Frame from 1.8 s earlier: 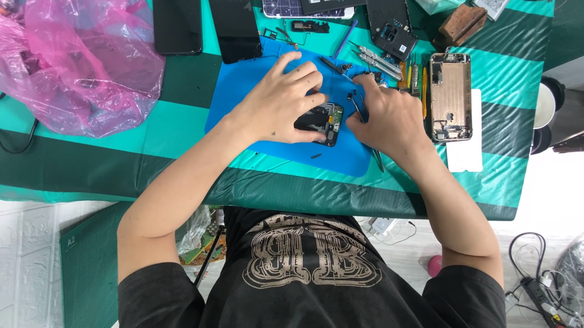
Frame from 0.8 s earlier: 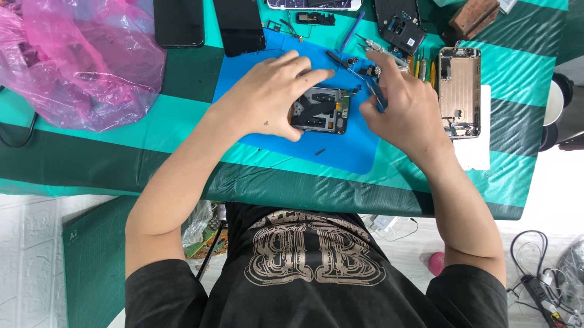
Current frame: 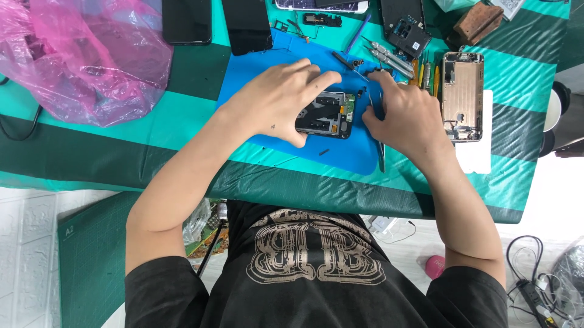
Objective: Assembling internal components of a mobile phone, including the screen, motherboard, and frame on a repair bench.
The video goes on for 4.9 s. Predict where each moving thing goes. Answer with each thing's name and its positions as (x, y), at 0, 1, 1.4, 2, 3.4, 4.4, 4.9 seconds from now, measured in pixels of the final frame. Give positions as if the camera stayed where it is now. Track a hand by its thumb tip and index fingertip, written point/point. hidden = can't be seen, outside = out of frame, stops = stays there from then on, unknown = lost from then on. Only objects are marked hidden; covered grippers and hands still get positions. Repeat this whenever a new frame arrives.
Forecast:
opened phone chassis with exposed circuitry: (317, 114) (325, 95) (321, 103) (238, 7) (308, 49) (327, 68) (324, 105)
left hand: (298, 145)/(334, 82) (326, 69)/(332, 49) (319, 78)/(319, 75) outside (284, 32)/(321, 35) (306, 48)/(325, 49) (334, 75)/(329, 94)
right hand: (369, 106)/(371, 73) (372, 83)/(359, 61) (369, 85)/(356, 64) (390, 66)/(386, 59) (383, 74)/(382, 65) (478, 25)/(475, 28) (455, 38)/(462, 24)

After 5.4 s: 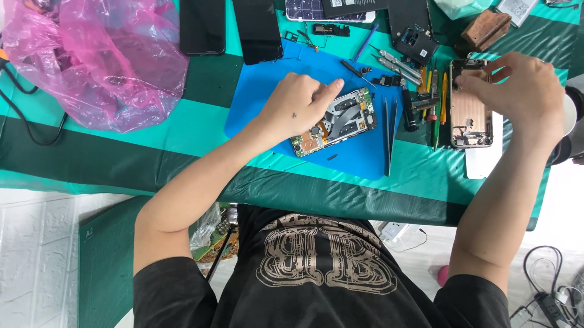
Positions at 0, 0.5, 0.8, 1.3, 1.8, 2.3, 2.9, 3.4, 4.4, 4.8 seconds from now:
dark gray phone back cover: (409, 13) (409, 13) (409, 13) (409, 13) (409, 13) (415, 22) (430, 22) (454, 22) (376, 58) (359, 62)
left hand: (341, 86)/(306, 113) (312, 73)/(319, 60) (302, 80)/(330, 65) (307, 86)/(331, 71) (308, 89)/(330, 73) (308, 86)/(330, 71) (312, 89)/(330, 70) (336, 87)/(339, 73) (336, 88)/(321, 49) (330, 80)/(316, 52)
right hand: (461, 77)/(491, 75) (457, 78)/(491, 65) (474, 49)/(496, 59) (404, 65)/(418, 26) (388, 72)/(398, 40) (381, 70)/(398, 41) (426, 38)/(423, 32) (458, 26)/(463, 23) (414, 97)/(396, 100) (392, 110)/(380, 110)

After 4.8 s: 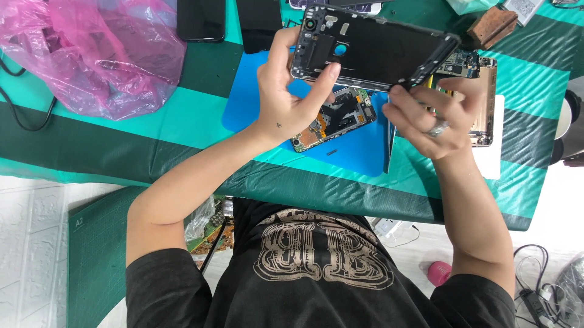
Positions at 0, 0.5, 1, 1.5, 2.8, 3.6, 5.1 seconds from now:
dark gray phone back cover: (372, 50) (362, 50) (355, 53) (356, 50) (355, 54) (355, 55) (354, 60)
left hand: (336, 71)/(323, 40) (348, 85)/(323, 30) (356, 96)/(343, 98) (354, 88)/(327, 35) (355, 94)/(356, 68) (355, 94)/(354, 65) (356, 102)/(358, 101)
right hand: (397, 105)/(385, 104) (379, 105)/(372, 107) (362, 110)/(362, 116) (362, 105)/(358, 109) (373, 90)/(403, 90) (372, 89)/(410, 75) (383, 92)/(412, 65)

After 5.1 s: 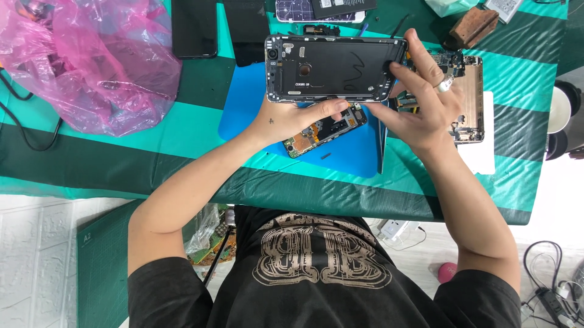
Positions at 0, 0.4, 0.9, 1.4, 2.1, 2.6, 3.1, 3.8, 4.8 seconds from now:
dark gray phone back cover: (334, 68) (334, 72) (334, 70) (333, 72) (335, 83) (334, 82) (335, 79) (335, 86) (328, 83)
left hand: (339, 108)/(342, 106) (338, 110)/(336, 117) (338, 109)/(341, 108) (333, 108)/(344, 97) (346, 115)/(339, 74) (345, 113)/(339, 75) (342, 115)/(348, 93) (345, 118)/(339, 79) (344, 110)/(333, 43)
right hand: (367, 97)/(392, 70) (366, 98)/(392, 85) (366, 95)/(388, 100) (369, 90)/(381, 100) (372, 93)/(379, 100) (370, 91)/(379, 99) (366, 95)/(397, 102) (369, 91)/(384, 99) (363, 92)/(377, 99)

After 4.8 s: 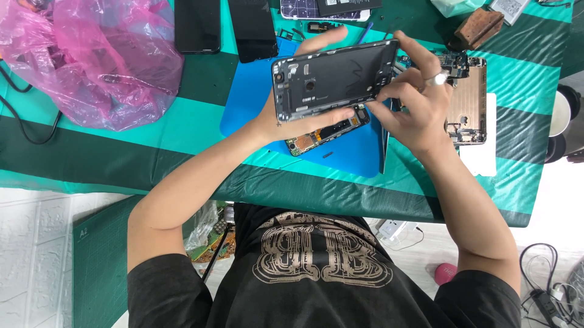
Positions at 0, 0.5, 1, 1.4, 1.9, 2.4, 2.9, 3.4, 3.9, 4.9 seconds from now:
dark gray phone back cover: (334, 80) (323, 92) (316, 97) (322, 94) (322, 88) (325, 69) (327, 71) (328, 70) (325, 60) (351, 55)
left hand: (350, 108)/(342, 39) (347, 119)/(328, 58) (346, 133)/(320, 64) (346, 126)/(330, 57) (348, 131)/(345, 62) (352, 116)/(341, 58) (349, 118)/(343, 62) (352, 114)/(342, 52) (350, 111)/(331, 29) (355, 114)/(322, 53)
right hand: (368, 91)/(382, 98) (356, 109)/(374, 106) (351, 118)/(369, 112) (352, 111)/(371, 104) (343, 128)/(354, 72) (331, 150)/(337, 93) (330, 156)/(341, 104) (330, 152)/(339, 104) (340, 128)/(345, 84) (339, 110)/(370, 54)

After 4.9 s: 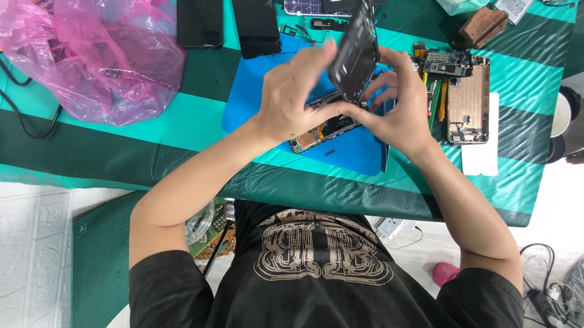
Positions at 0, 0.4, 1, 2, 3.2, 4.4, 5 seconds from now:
dark gray phone back cover: (356, 52) (378, 93) (380, 88) (356, 70) (351, 90) (370, 68) (370, 69)
left hand: (359, 112)/(328, 50) (356, 100)/(366, 112) (363, 102)/(362, 98) (320, 67)/(312, 45) (340, 88)/(331, 92) (319, 94)/(310, 75) (312, 110)/(308, 109)
right hand: (342, 108)/(375, 52) (349, 104)/(370, 56) (371, 85)/(408, 43) (407, 69)/(413, 64) (359, 121)/(378, 73) (366, 111)/(365, 62) (362, 110)/(363, 63)

